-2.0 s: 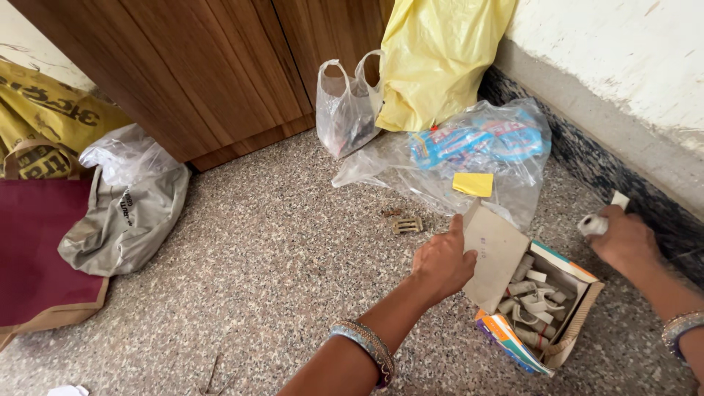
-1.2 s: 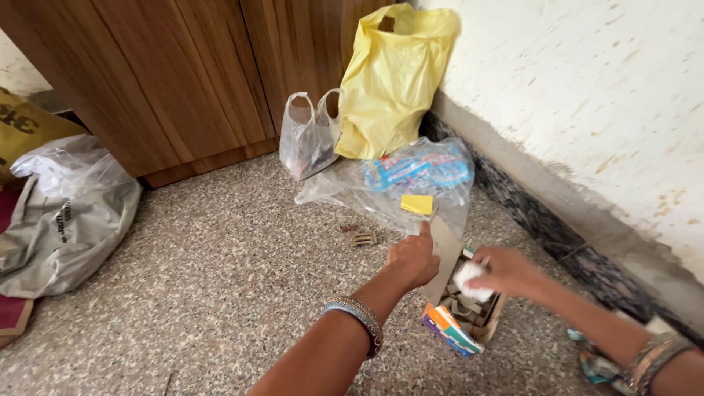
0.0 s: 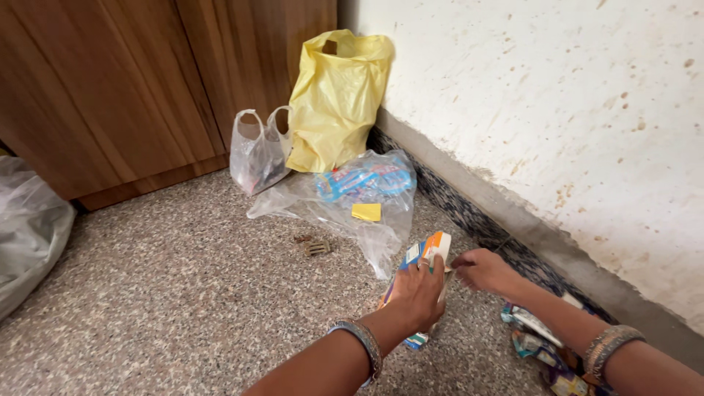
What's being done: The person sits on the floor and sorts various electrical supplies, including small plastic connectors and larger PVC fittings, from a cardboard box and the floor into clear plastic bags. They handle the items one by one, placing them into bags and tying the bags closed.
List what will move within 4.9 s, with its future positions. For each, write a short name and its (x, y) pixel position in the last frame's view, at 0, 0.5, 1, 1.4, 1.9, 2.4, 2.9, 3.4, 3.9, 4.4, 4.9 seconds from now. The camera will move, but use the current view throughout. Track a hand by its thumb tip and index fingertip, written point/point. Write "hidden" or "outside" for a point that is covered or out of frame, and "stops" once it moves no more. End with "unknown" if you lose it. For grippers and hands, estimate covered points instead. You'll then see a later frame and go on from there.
colorful cardboard box: (419, 280) (421, 281) (418, 285) (417, 286) (415, 289) (411, 287) (412, 293) (413, 294) (438, 269) (454, 231) (461, 235)
left hand: (439, 304)/(435, 255) (451, 309)/(423, 258) (431, 320)/(414, 267) (430, 322)/(414, 270) (446, 285)/(411, 264) (442, 290)/(413, 267) (445, 298)/(417, 259) (401, 279)/(381, 277) (428, 283)/(424, 273) (448, 260)/(440, 238) (468, 264)/(461, 244)
right hand: (460, 271)/(452, 270) (450, 288)/(450, 293) (451, 279)/(452, 258) (448, 278)/(451, 266) (445, 279)/(444, 269) (445, 280)/(441, 260) (446, 276)/(449, 274) (433, 287)/(438, 302) (460, 280)/(458, 277) (487, 246)/(495, 232) (518, 260)/(520, 253)

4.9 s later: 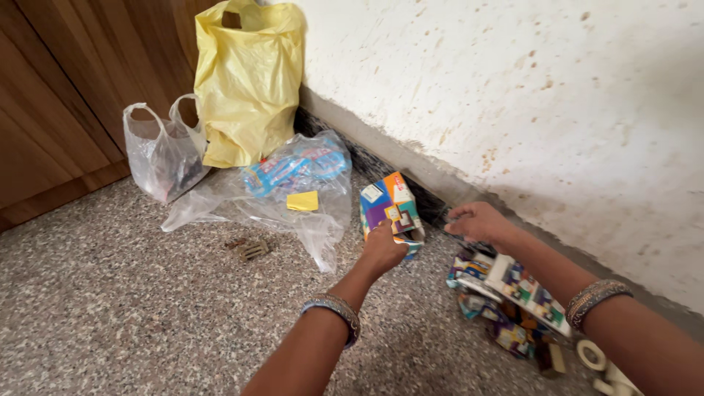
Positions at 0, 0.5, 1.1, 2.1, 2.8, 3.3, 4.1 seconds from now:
left hand: (401, 242)/(392, 222) (433, 228)/(416, 215) (265, 210)/(242, 190) outside outside outside outside
right hand: (447, 229)/(449, 220) (438, 231)/(436, 215) (266, 215)/(261, 189) outside outside outside outside

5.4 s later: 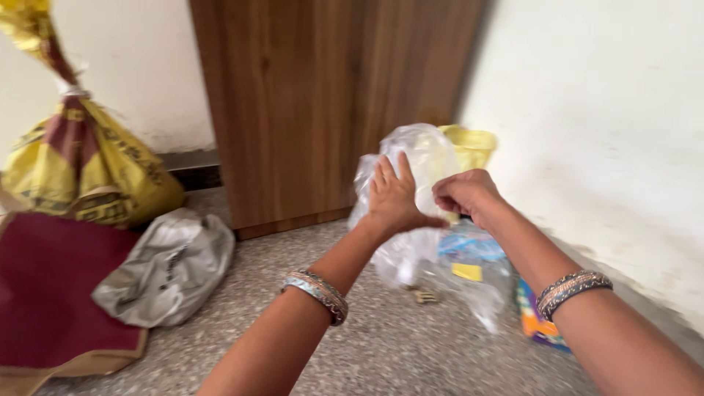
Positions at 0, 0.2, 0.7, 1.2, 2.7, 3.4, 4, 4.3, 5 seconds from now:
clear plastic bag: (405, 204) (449, 223) (558, 232) (681, 269) (689, 384) (583, 378) outside (602, 390) (601, 380)
long flat printed pack: hidden hidden hidden outside outside outside outside outside (691, 336)
left hand: (447, 231)/(396, 151) (469, 237)/(446, 173) (555, 169)/(548, 159) (697, 185)/(703, 157) (697, 294)/(698, 281) (606, 322)/(608, 320) (633, 334)/(636, 330) (628, 331)/(631, 324) (605, 313)/(605, 310)
right hand: (439, 189)/(437, 189) (494, 172)/(491, 171) (572, 202)/(584, 154) outside outside outside/(662, 379) outside outside outside

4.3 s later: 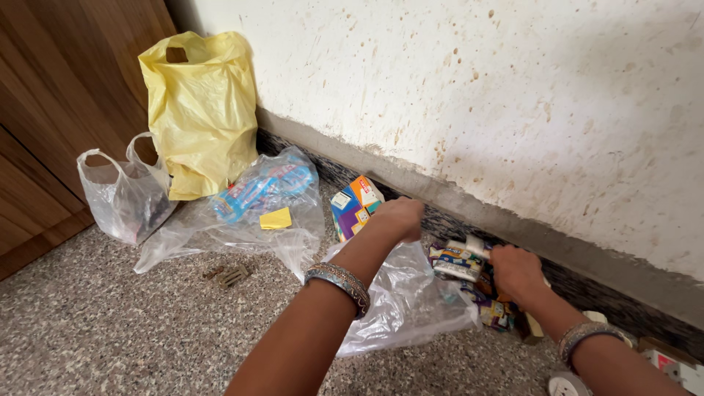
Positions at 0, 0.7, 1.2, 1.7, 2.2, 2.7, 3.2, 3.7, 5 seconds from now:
clear plastic bag: (401, 303) (394, 299) (350, 297) (333, 308) (333, 308) (373, 309) (373, 307) (372, 308) (355, 313)
long flat printed pack: (489, 253) (450, 218) (362, 273) (338, 305) (340, 314) (382, 328) (387, 322) (386, 320) hidden
short flat printed pack: (455, 263) (455, 263) (455, 263) (455, 263) (455, 263) (455, 263) (458, 261) (460, 260) (354, 316)
left hand: (409, 231)/(412, 218) (379, 226)/(382, 220) (340, 219)/(344, 210) (313, 235)/(320, 216) (311, 249)/(319, 233) (357, 266)/(363, 249) (368, 278)/(369, 253) (353, 279)/(361, 246) (333, 282)/(340, 251)
right hand: (499, 268)/(499, 263) (469, 218)/(470, 213) (370, 271)/(377, 264) (351, 285)/(346, 281) (379, 300)/(377, 271) (436, 258)/(434, 256) (471, 270)/(488, 276) (465, 265)/(469, 269) (376, 301)/(365, 298)

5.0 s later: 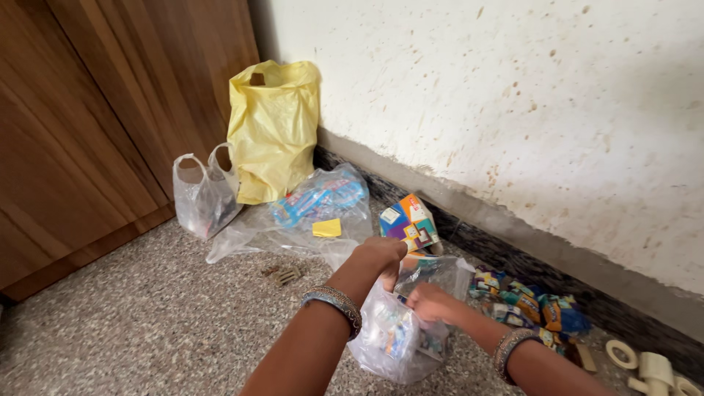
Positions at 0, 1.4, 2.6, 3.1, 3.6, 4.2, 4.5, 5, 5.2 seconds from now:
small colorful packet: (562, 314) (555, 311) (423, 275) (395, 332) hidden hidden hidden hidden hidden
small colorful packet: (508, 315) (508, 315) (508, 315) (508, 315) (508, 315) (503, 315) (518, 300) (426, 267) (396, 287)
left hand: (386, 290)/(393, 262) (396, 297)/(396, 272) (381, 297)/(385, 263) (374, 298)/(385, 256) (380, 303)/(389, 265) (386, 300)/(393, 264) (382, 298)/(390, 264) (371, 301)/(380, 266) (372, 298)/(380, 262)
right hand: (423, 317)/(411, 314) (542, 318)/(577, 300) (420, 279)/(426, 273) (391, 326)/(392, 306) (469, 267)/(471, 262) (528, 316)/(523, 305) (533, 303)/(535, 299) (447, 276)/(444, 265) (411, 294)/(409, 285)

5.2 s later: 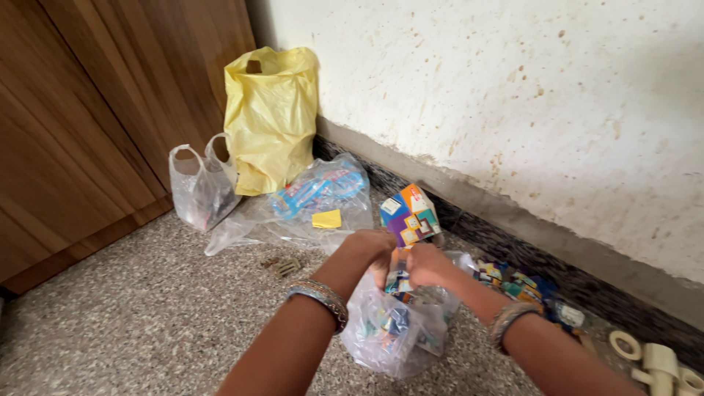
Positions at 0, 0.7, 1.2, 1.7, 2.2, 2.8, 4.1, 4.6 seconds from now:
small colorful packet: (525, 290) (525, 290) (528, 298) (519, 285) (530, 282) (437, 253) hidden hidden
right hand: (414, 285)/(412, 275) (455, 251)/(448, 244) (528, 290)/(531, 271) (532, 298)/(530, 273) (542, 293)/(547, 271) (440, 267)/(436, 246) (462, 231)/(458, 228) (483, 283)/(492, 260)

